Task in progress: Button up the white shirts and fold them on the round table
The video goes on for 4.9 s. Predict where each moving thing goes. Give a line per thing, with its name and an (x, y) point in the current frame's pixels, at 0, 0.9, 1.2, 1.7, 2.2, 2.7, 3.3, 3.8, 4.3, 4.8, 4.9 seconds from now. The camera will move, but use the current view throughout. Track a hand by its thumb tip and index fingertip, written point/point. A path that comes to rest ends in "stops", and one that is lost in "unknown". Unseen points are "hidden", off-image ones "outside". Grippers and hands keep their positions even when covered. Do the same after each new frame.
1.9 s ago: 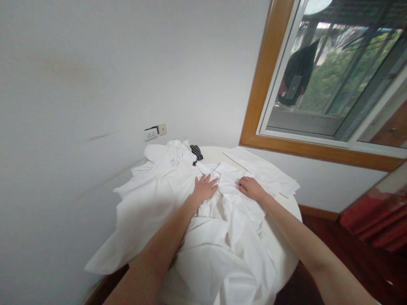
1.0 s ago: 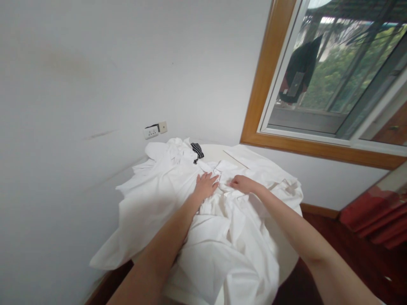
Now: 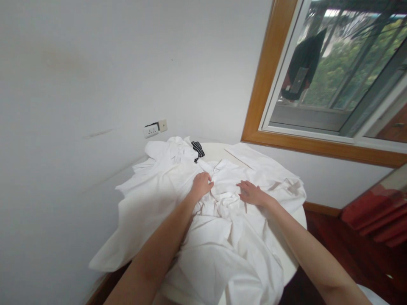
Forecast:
left hand: (211, 182)/(211, 178) (223, 186)/(220, 176) (210, 187)/(211, 187) (213, 184)/(214, 178) (211, 187)/(210, 180) (212, 187)/(213, 184) (213, 178)/(214, 178) (212, 174)/(215, 170) stops
right hand: (239, 196)/(237, 186) (251, 202)/(248, 185) (244, 196)/(238, 192) (238, 205)/(232, 191) (235, 202)/(228, 188) (234, 187)/(230, 187) (223, 184)/(220, 180) (221, 169)/(219, 168) (219, 173)/(218, 172) (217, 174)/(217, 176) (219, 174)/(218, 176)

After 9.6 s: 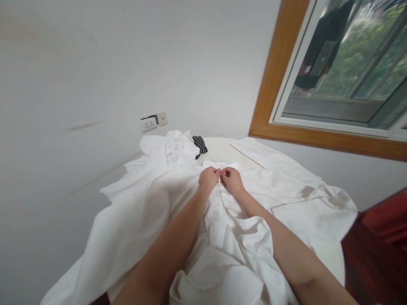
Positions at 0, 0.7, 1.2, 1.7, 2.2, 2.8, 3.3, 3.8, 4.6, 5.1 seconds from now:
white button-up shirt: (225, 234) (225, 234) (225, 234) (226, 235) (226, 235) (226, 235) (226, 234) (226, 235) (226, 222) (224, 221)
left hand: (219, 169)/(218, 175) (217, 168)/(219, 173) (217, 170)/(218, 170) (217, 171)/(218, 167) (218, 173)/(217, 167) (217, 174)/(219, 170) (218, 173)/(220, 169) (208, 168)/(207, 165) (207, 150)/(205, 146) (214, 159)/(217, 156)
right hand: (223, 173)/(220, 175) (221, 170)/(222, 173) (222, 173)/(222, 177) (222, 173)/(223, 173) (223, 173)/(223, 173) (221, 173)/(222, 172) (223, 170)/(223, 174) (241, 167)/(242, 169) (246, 151)/(243, 149) (238, 156)/(237, 151)

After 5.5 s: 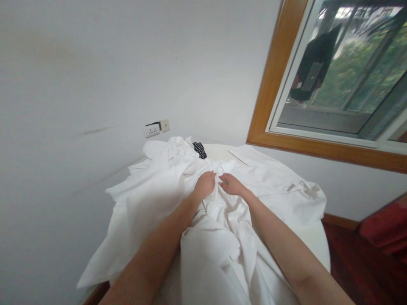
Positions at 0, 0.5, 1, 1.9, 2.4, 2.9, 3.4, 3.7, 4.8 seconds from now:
left hand: (213, 178)/(217, 174) (215, 184)/(217, 177) (215, 183)/(217, 176) (216, 183)/(218, 177) (215, 184)/(219, 176) (214, 184)/(222, 180) (220, 186)/(223, 180) (219, 186)/(222, 180) (216, 189)/(218, 188)
right hand: (220, 182)/(219, 178) (219, 187)/(220, 179) (218, 191)/(219, 185) (220, 186)/(219, 189) (227, 183)/(222, 187) (224, 187)/(219, 184) (225, 186)/(222, 187) (220, 192)/(222, 191) (224, 191)/(224, 192)

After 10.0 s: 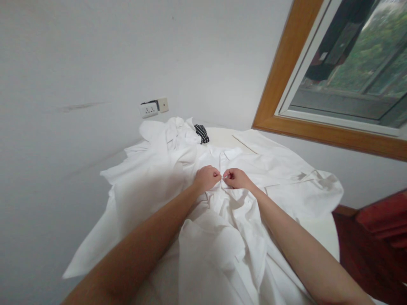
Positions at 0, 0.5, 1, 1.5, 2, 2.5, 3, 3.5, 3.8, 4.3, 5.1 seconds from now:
right hand: (225, 180)/(223, 180) (226, 181)/(224, 180) (226, 180)/(224, 179) (226, 181)/(223, 179) (226, 181)/(223, 179) (225, 181)/(223, 179) (225, 180)/(224, 179) (227, 181)/(224, 179) (225, 176)/(225, 181) (223, 175)/(223, 176) (225, 170)/(225, 178)

